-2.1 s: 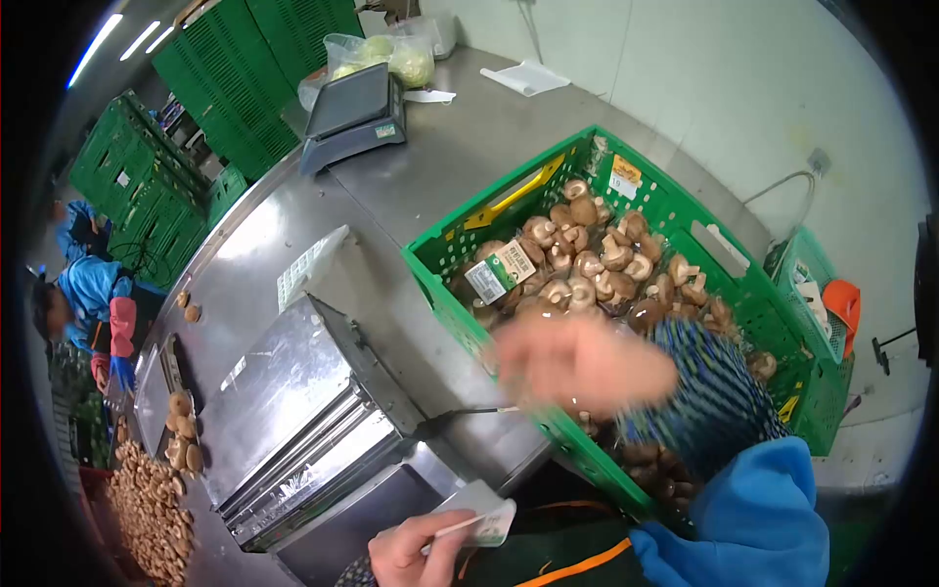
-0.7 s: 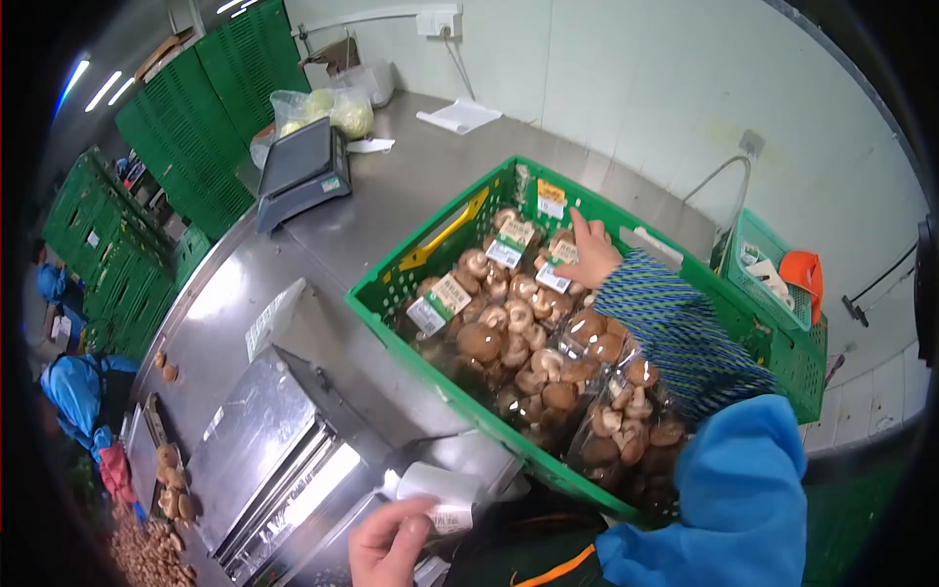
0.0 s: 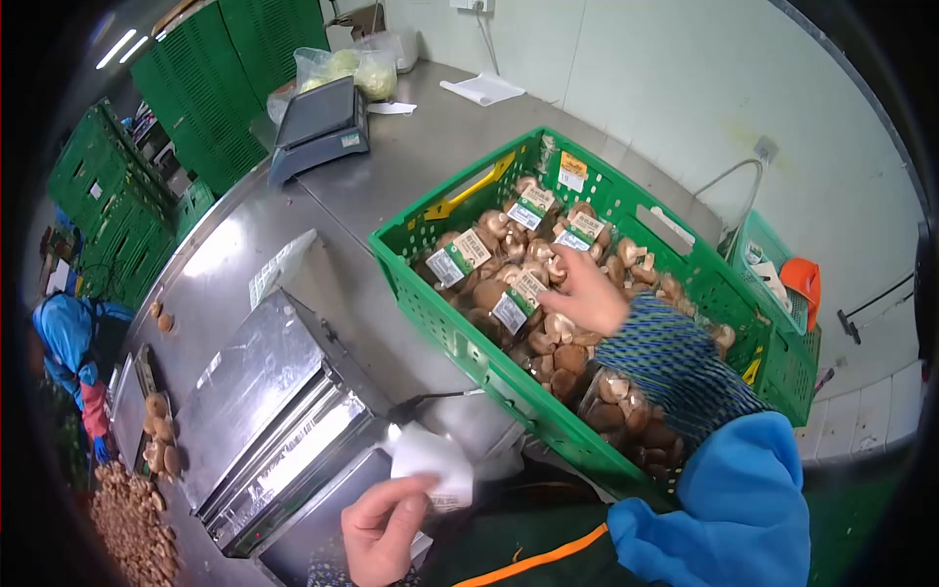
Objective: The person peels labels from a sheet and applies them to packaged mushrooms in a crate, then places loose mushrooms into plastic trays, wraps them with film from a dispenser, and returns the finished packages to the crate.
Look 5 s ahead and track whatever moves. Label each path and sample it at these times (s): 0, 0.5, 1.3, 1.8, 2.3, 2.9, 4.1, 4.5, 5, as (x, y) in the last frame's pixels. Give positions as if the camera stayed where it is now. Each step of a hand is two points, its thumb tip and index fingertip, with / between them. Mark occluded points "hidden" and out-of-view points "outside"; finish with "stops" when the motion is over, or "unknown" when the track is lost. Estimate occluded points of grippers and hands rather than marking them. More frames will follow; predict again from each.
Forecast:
strip of product labels: (433, 470) (466, 469) (580, 481) (566, 428) (570, 455) (608, 463) (606, 455) (534, 501) (607, 518)
green and white product label: hidden hidden (565, 376) (621, 283) stops
green and white product label: hidden hidden hidden hidden hidden hidden (713, 376) (678, 313) (684, 316)
left hand: (427, 507)/(412, 464) (461, 497)/(445, 446) (545, 441)/(503, 371) (531, 461)/(533, 418) (550, 458)/(556, 438) (594, 462)/(602, 448) (592, 478)/(581, 473) (543, 533)/(503, 450) (594, 517)/(594, 508)
right hand: (543, 297)/(549, 251) (587, 323)/(587, 310) (603, 324)/(590, 319) (629, 276)/(635, 261) (579, 461)/(577, 436) (621, 468)/(614, 445) (725, 371)/(727, 355) (682, 313)/(695, 283) (641, 519)/(626, 491)

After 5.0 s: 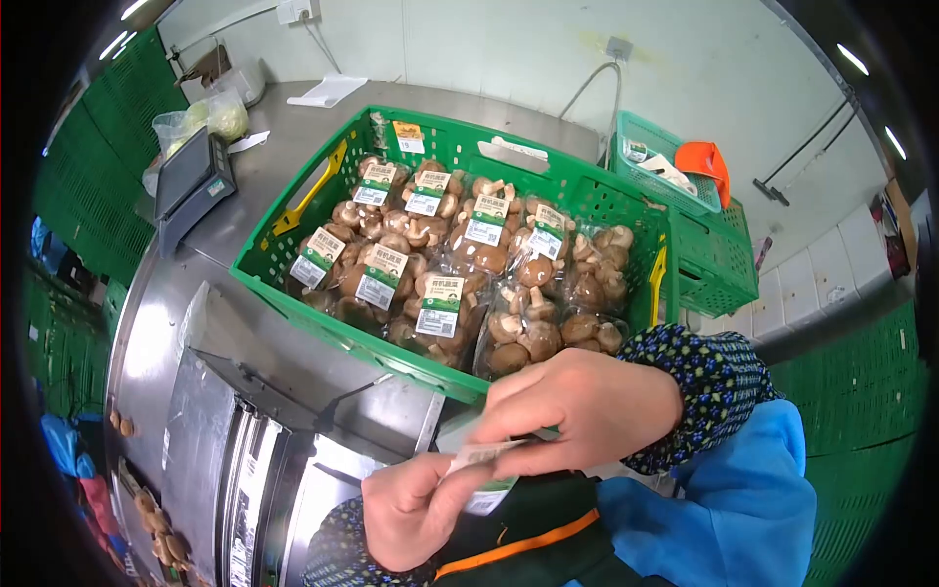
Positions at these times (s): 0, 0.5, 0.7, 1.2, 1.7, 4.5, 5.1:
strip of product labels: (481, 470) (412, 485) (495, 493) (480, 459) (469, 465) hidden hidden
sheet of small stickers: (194, 317) (194, 317) (194, 317) (194, 317) (194, 317) (194, 317) (97, 329)
left hand: (477, 470)/(476, 460) (392, 498)/(376, 446) (469, 493)/(462, 495) (499, 455)/(486, 453) (458, 464)/(452, 425) outside (203, 554)/(187, 548)
right hand: (508, 464)/(475, 436) (533, 338)/(522, 268) (535, 459)/(515, 432) (528, 446)/(512, 422) (595, 347)/(597, 317) (137, 361)/(147, 329) (112, 312)/(101, 301)

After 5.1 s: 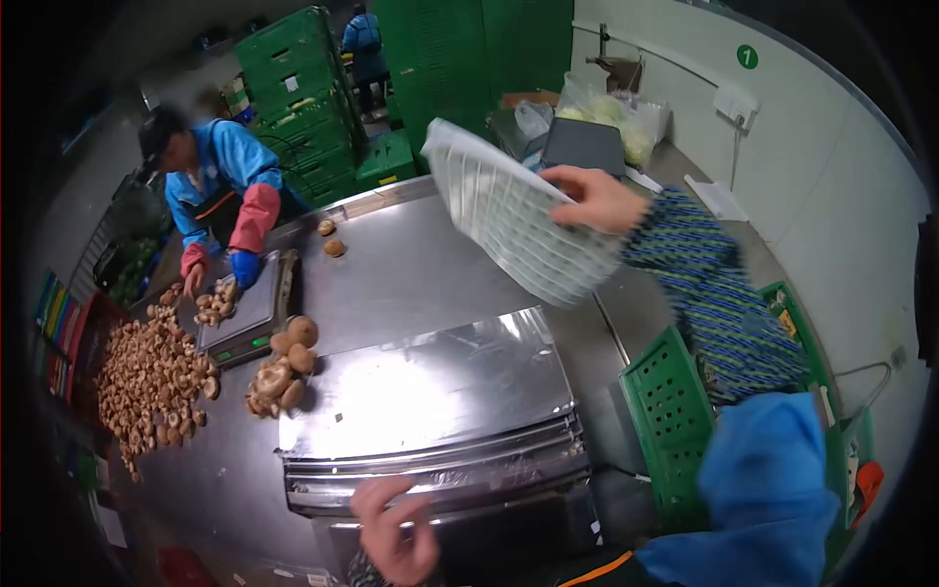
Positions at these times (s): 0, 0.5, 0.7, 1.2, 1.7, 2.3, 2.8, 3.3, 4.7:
sheet of small stickers: (516, 213) (532, 543) outside (650, 549) (660, 532) (618, 525) (537, 542) (512, 548) (587, 519)
left hand: (420, 512)/(412, 498) (383, 534)/(332, 492) outside (644, 562)/(662, 527) (699, 503)/(704, 471) (672, 461)/(663, 459) (528, 539)/(523, 520) (473, 564)/(469, 536) (569, 543)/(586, 517)
right hand: (558, 227)/(537, 195) (651, 558)/(636, 511) outside/(611, 578) (738, 536)/(745, 476) (715, 491)/(724, 465) (719, 467)/(730, 456) (739, 396)/(739, 397) (763, 464)/(767, 447) (671, 551)/(665, 521)

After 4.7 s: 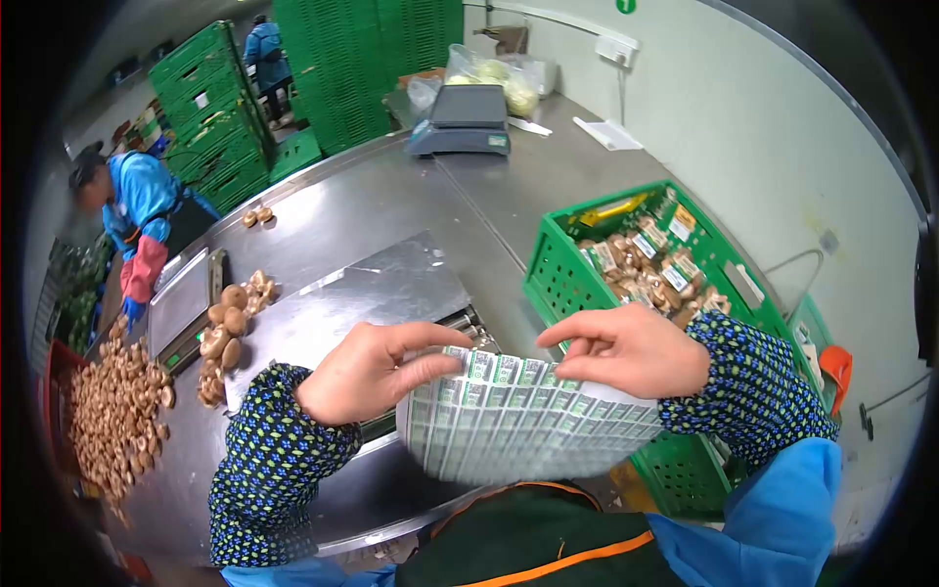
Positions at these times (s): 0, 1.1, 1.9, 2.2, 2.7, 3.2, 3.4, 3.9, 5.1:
sheet of small stickers: (521, 418) (546, 442) (367, 317) (335, 237) (478, 224) stops
clear tray of mushrooms: (225, 326) (225, 326) (225, 326) (225, 326) (225, 326) (225, 326) (225, 326) (225, 326) (300, 340)
left hand: (453, 367)/(463, 341) (483, 342)/(476, 339) (287, 245)/(304, 249) (342, 178)/(322, 157) (428, 236)/(398, 226) (382, 279)/(371, 261) (244, 344)/(230, 326) (218, 381)/(179, 355) (271, 361)/(263, 348)
right hand: (569, 370)/(551, 341) (504, 365)/(518, 321) (651, 230)/(664, 241) (681, 256)/(687, 266) (735, 312)/(737, 301) (765, 378)/(764, 364) (782, 365)/(788, 346) (226, 295)/(225, 278) (303, 351)/(297, 310)

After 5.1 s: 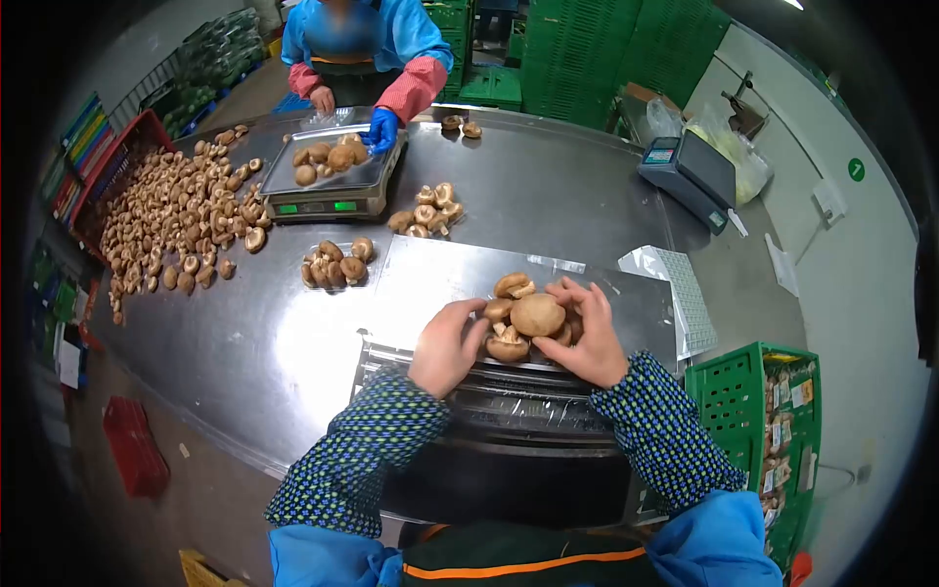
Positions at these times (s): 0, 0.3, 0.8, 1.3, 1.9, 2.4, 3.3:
clear tray of mushrooms: (525, 318) (546, 320) (546, 320) (546, 320) (540, 417) (512, 483) (694, 519)
clear wrapping film: (521, 406) (521, 406) (523, 419) (546, 279) (539, 388) (516, 404) (516, 404)
left hand: (484, 323)/(480, 301) (466, 349)/(462, 318) (419, 417)/(405, 431) (496, 229)/(505, 223) (491, 368)/(495, 387) (412, 444)/(420, 454) (569, 464)/(592, 408)
right hand: (539, 340)/(559, 295) (581, 368)/(597, 320) (636, 430)/(643, 448) (618, 229)/(607, 222) (624, 370)/(597, 383) (599, 486)/(587, 492) (741, 479)/(716, 470)

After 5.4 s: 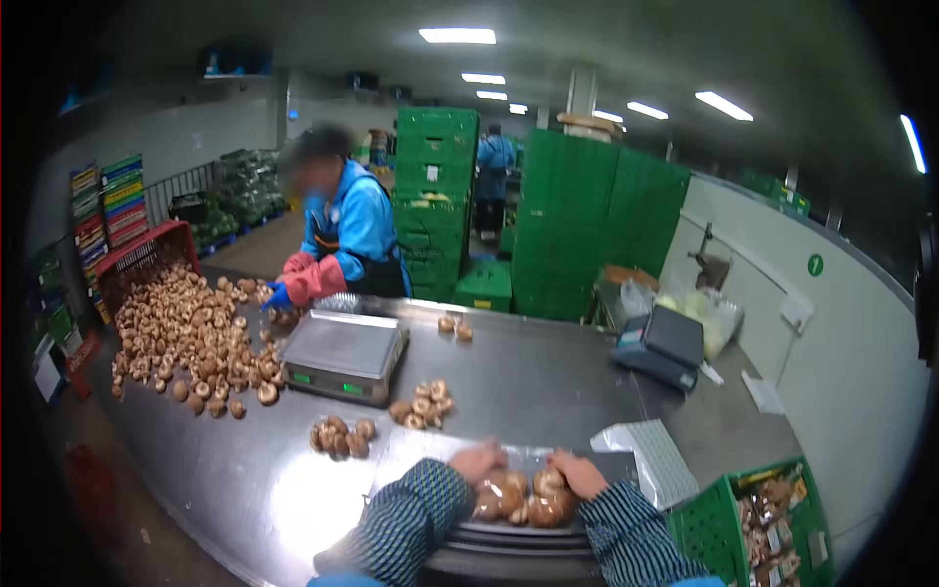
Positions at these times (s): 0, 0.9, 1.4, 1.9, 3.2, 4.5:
clear tray of mushrooms: (524, 497) outside outside outside hidden (758, 512)
clear wrapping film: (524, 473) (502, 559) (502, 559) (502, 559) (502, 559) (512, 563)
left hand: (494, 466)/(501, 459) outside unknown
right hand: (555, 468)/(549, 459) outside unknown

